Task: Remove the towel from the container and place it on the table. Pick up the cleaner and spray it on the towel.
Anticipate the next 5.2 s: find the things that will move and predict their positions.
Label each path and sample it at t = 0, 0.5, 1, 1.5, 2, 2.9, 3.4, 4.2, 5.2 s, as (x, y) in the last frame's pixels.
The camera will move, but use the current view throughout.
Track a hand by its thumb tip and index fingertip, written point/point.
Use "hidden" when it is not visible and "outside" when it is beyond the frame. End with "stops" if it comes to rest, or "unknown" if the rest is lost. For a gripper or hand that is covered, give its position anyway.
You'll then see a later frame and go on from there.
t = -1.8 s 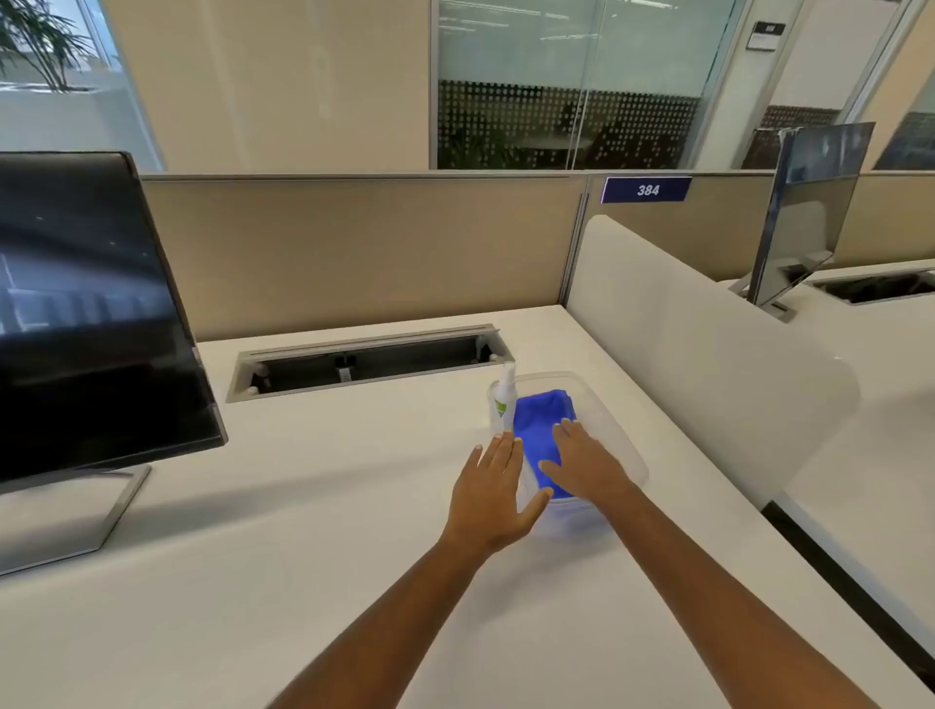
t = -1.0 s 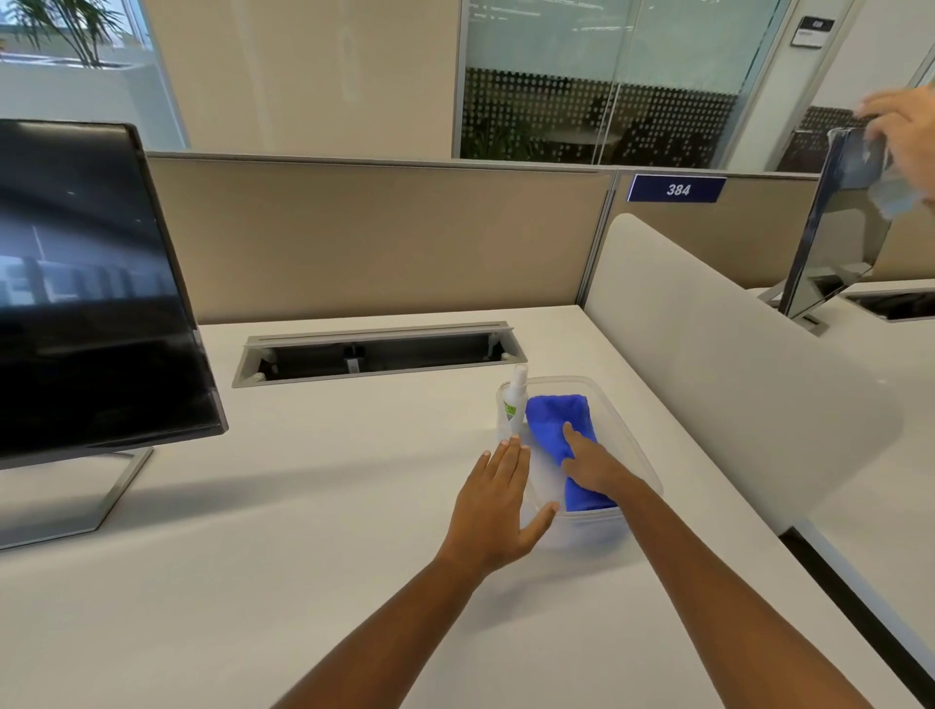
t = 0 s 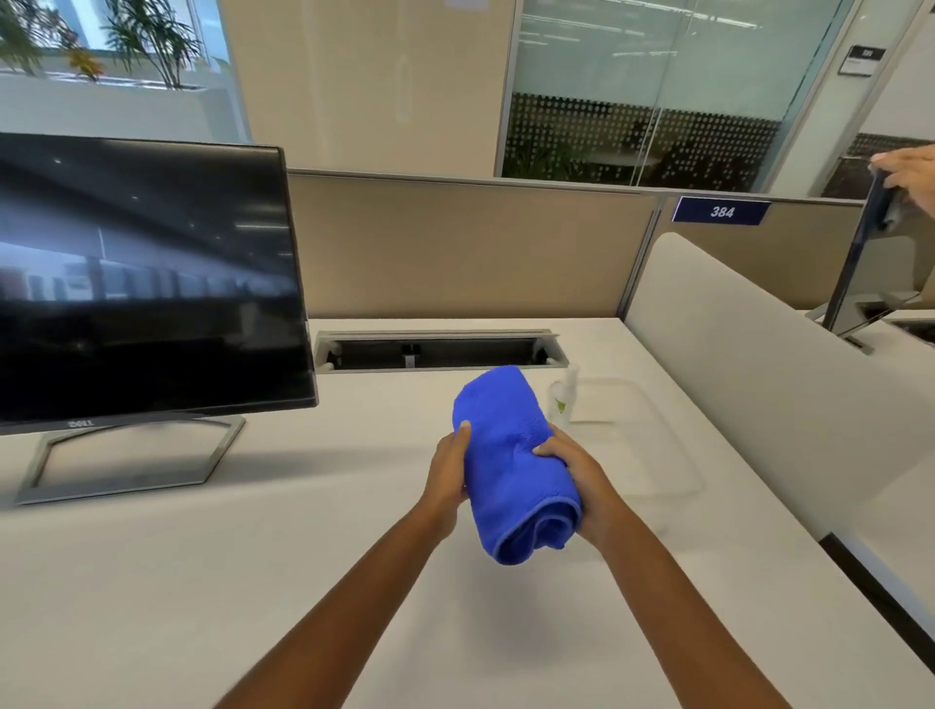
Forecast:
blue towel: (513, 465) (464, 514) (464, 519) (472, 521) stops
white spray bottle with green label: (562, 401) (562, 401) (562, 401) (562, 401) (562, 401) (594, 364) (492, 474) (516, 528) (517, 520)
small clear bottle cap: (571, 373) (571, 373) (571, 373) (571, 373) (571, 373) (605, 308) (485, 414) (489, 453) (492, 452)
left hand: (473, 421)/(495, 428) (447, 477)/(425, 447) (458, 504)/(442, 462) (477, 466)/(462, 428) (491, 469)/(471, 432) (476, 481)/(456, 442) (463, 447)/(464, 439) (483, 446)/(510, 446) (486, 437)/(514, 450)
right hand: (527, 451)/(512, 430) (498, 500)/(499, 461) (467, 524)/(477, 490) (546, 435)/(540, 413) (560, 408)/(579, 388) (580, 365)/(589, 351) (475, 468)/(482, 452) (486, 490)/(489, 512) (482, 492)/(483, 494)

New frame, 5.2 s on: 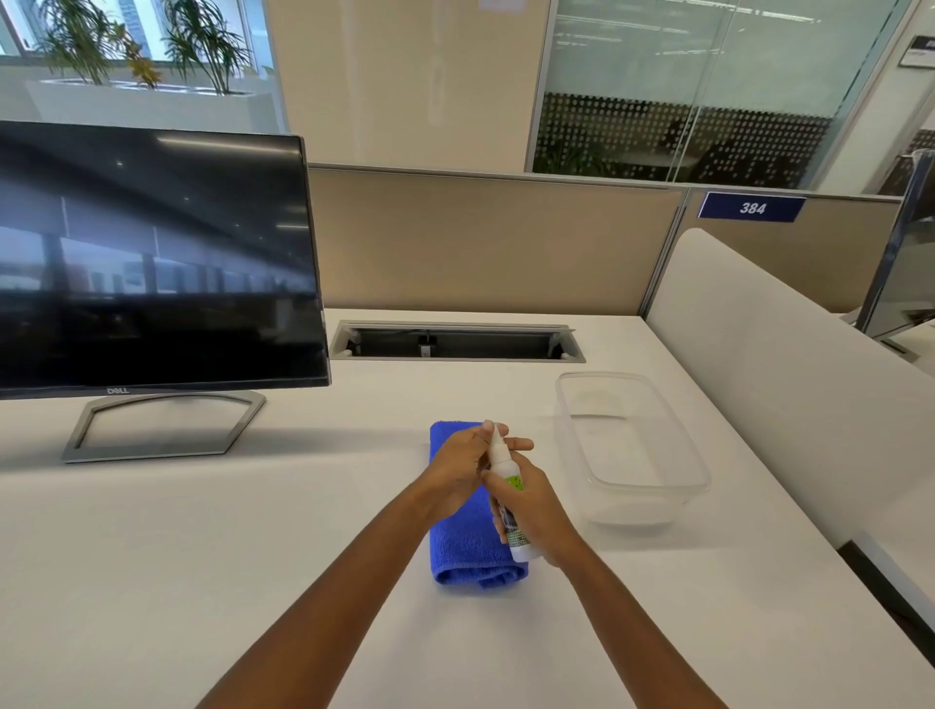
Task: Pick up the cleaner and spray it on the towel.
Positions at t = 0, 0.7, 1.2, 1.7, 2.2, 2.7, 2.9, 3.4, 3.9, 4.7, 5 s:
white spray bottle with green label: (513, 500) (528, 522) (535, 519) (531, 510) (531, 515) (540, 511) (529, 495) (516, 468) (525, 483) (535, 495) (523, 503)
small clear bottle cap: (494, 434) (446, 439) (418, 442) hidden hidden hidden hidden (410, 460) stops
left hand: (488, 420)/(515, 433) (440, 385)/(456, 390) (426, 438)/(419, 444) (420, 462)/(412, 453) (429, 453)/(421, 438) (423, 462)/(423, 453) (422, 462)/(423, 452) (428, 474)/(429, 472) (431, 479)/(428, 473) (444, 484)/(443, 489) (444, 482)/(444, 489)
right hand: (481, 472)/(482, 475) (501, 508)/(509, 509) (510, 482)/(511, 494) (499, 484)/(506, 449) (504, 495)/(499, 451) (508, 490)/(501, 450) (508, 479)/(504, 435) (510, 456)/(501, 425) (526, 481)/(513, 443) (520, 485)/(515, 454) (509, 475)/(502, 452)

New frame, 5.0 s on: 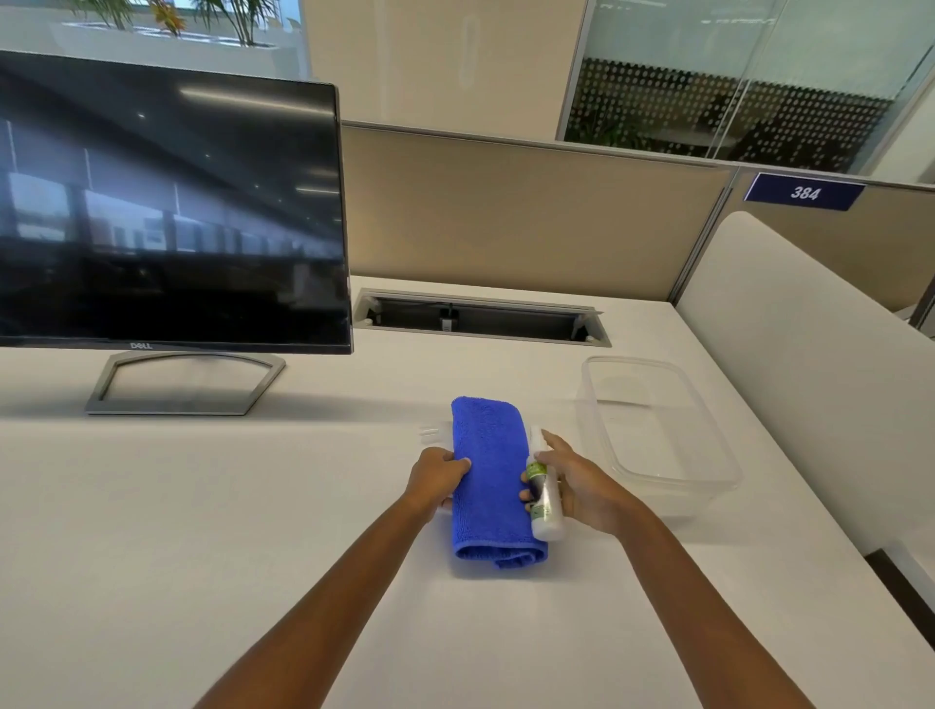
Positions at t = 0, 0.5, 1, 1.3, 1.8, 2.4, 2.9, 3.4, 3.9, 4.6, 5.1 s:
white spray bottle with green label: (544, 487) (546, 494) (542, 471) (538, 462) (542, 465) (551, 488) (554, 502) (567, 509) (563, 492) (568, 433) (570, 440)
left hand: (463, 460)/(463, 467) (465, 459)/(466, 467) (468, 455)/(466, 464) (478, 448)/(481, 454) (475, 453)/(477, 467) (468, 459)/(475, 463) (469, 459)/(476, 462) (471, 458)/(475, 459) (466, 464)/(472, 467) (467, 463)/(473, 468) (487, 462)/(482, 474)
right hand: (530, 458)/(524, 433) (523, 481)/(526, 431) (542, 472)/(533, 422) (545, 472)/(533, 426) (551, 474)/(537, 432) (561, 491)/(543, 446) (569, 508)/(544, 461) (580, 512)/(556, 466) (545, 480)/(557, 444) (552, 418)/(574, 401) (551, 437)/(575, 427)

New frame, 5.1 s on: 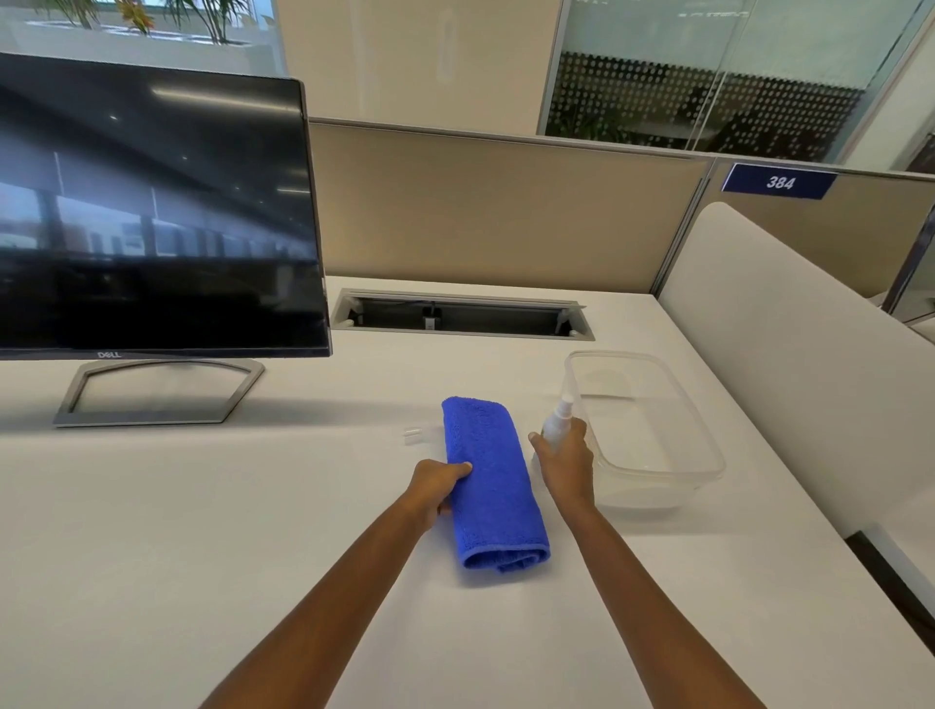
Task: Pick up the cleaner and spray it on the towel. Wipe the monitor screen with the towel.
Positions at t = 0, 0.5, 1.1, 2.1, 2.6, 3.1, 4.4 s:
blue towel: (494, 482) (488, 484) (439, 505) (132, 492) (105, 395) outside outside
left hand: (470, 461)/(466, 473) (463, 456)/(477, 463) (410, 453)/(433, 471) (101, 459)/(122, 482) outside/(12, 356) outside outside
right hand: (535, 433)/(558, 422) (540, 480)/(533, 487) (470, 464)/(432, 475) (169, 424)/(92, 443) (155, 332)/(95, 333) outside outside

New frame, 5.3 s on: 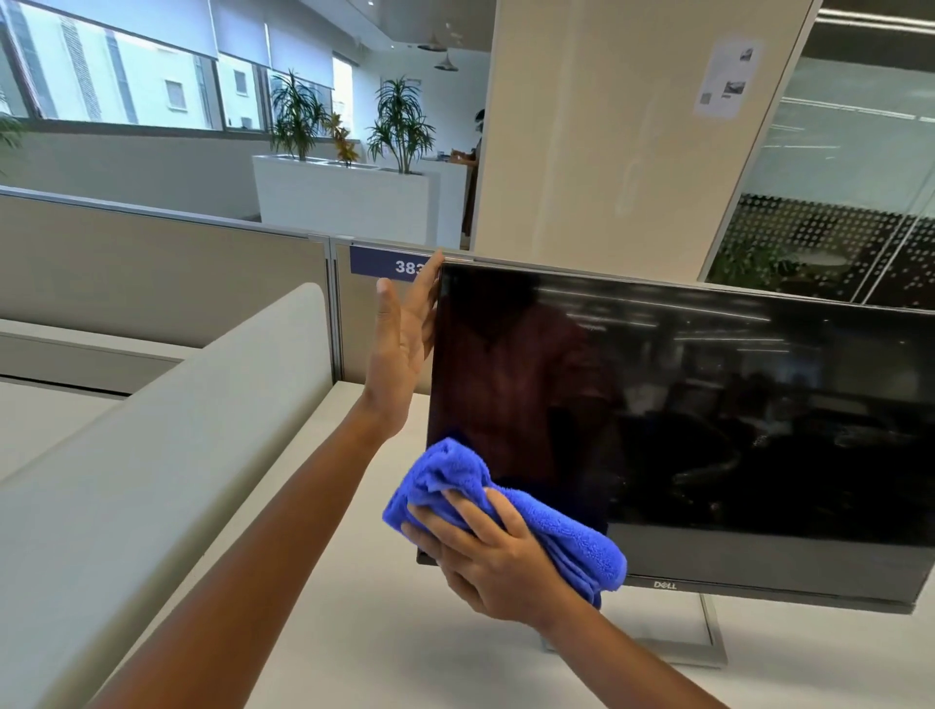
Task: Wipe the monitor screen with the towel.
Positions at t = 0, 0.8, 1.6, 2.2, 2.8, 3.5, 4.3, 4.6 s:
blue towel: (505, 526) (571, 316) (512, 523) (619, 383) (578, 443) (636, 467) (690, 423) (646, 528)
left hand: (385, 286)/(442, 258) (361, 279)/(451, 268) (390, 282)/(448, 272) (440, 346)/(439, 301) (449, 364)/(434, 317) (471, 414)/(432, 353) (493, 471)/(433, 409) (495, 483)/(435, 433)
right hand: (444, 547)/(410, 510) (514, 282)/(524, 207) (458, 538)/(426, 499) (571, 366)/(539, 327) (524, 445)/(496, 406) (585, 462)/(544, 450) (635, 415)/(622, 371) (600, 537)/(564, 500)

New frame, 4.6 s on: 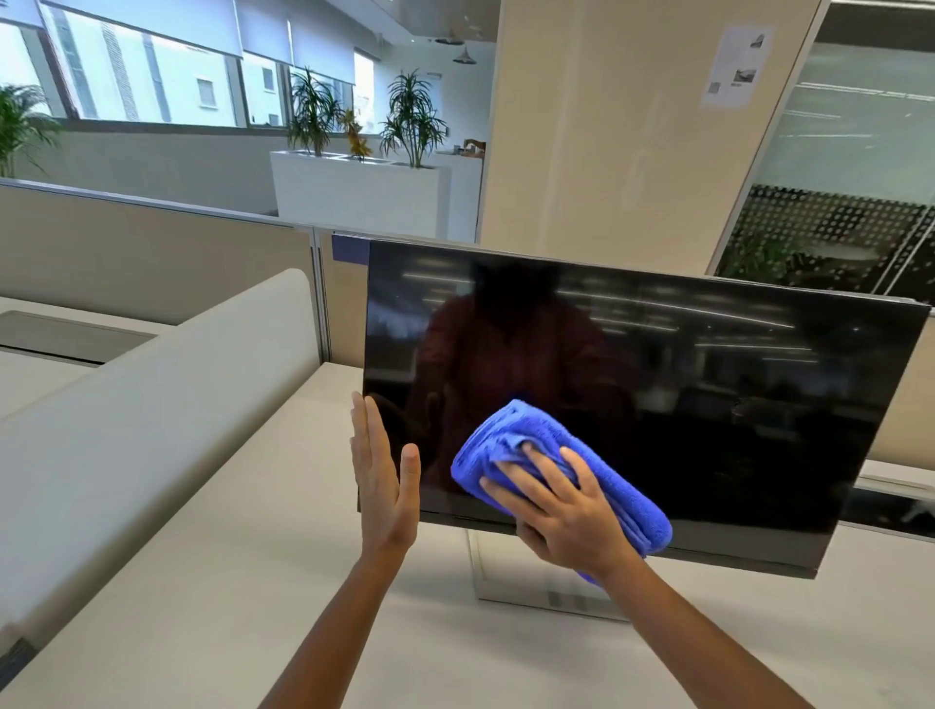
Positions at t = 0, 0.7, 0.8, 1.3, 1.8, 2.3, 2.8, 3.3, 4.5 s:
blue towel: (561, 488) (631, 425) (651, 390) (686, 377) (637, 513) (790, 337) (645, 491) (721, 468) (769, 509)
left hand: (409, 437)/(366, 395) (486, 388)/(443, 326) (515, 369)/(479, 302) (595, 295)/(579, 236) (604, 301)/(590, 248) (594, 300)/(589, 248) (602, 300)/(590, 251) (606, 302)/(593, 249) (652, 296)/(631, 253)
right hand: (521, 496)/(489, 462) (595, 428)/(551, 406) (611, 390)/(568, 361) (634, 365)/(634, 314) (602, 522)/(564, 495) (740, 325)/(742, 269) (602, 507)/(573, 461) (683, 474)/(643, 439) (731, 512)/(688, 499)

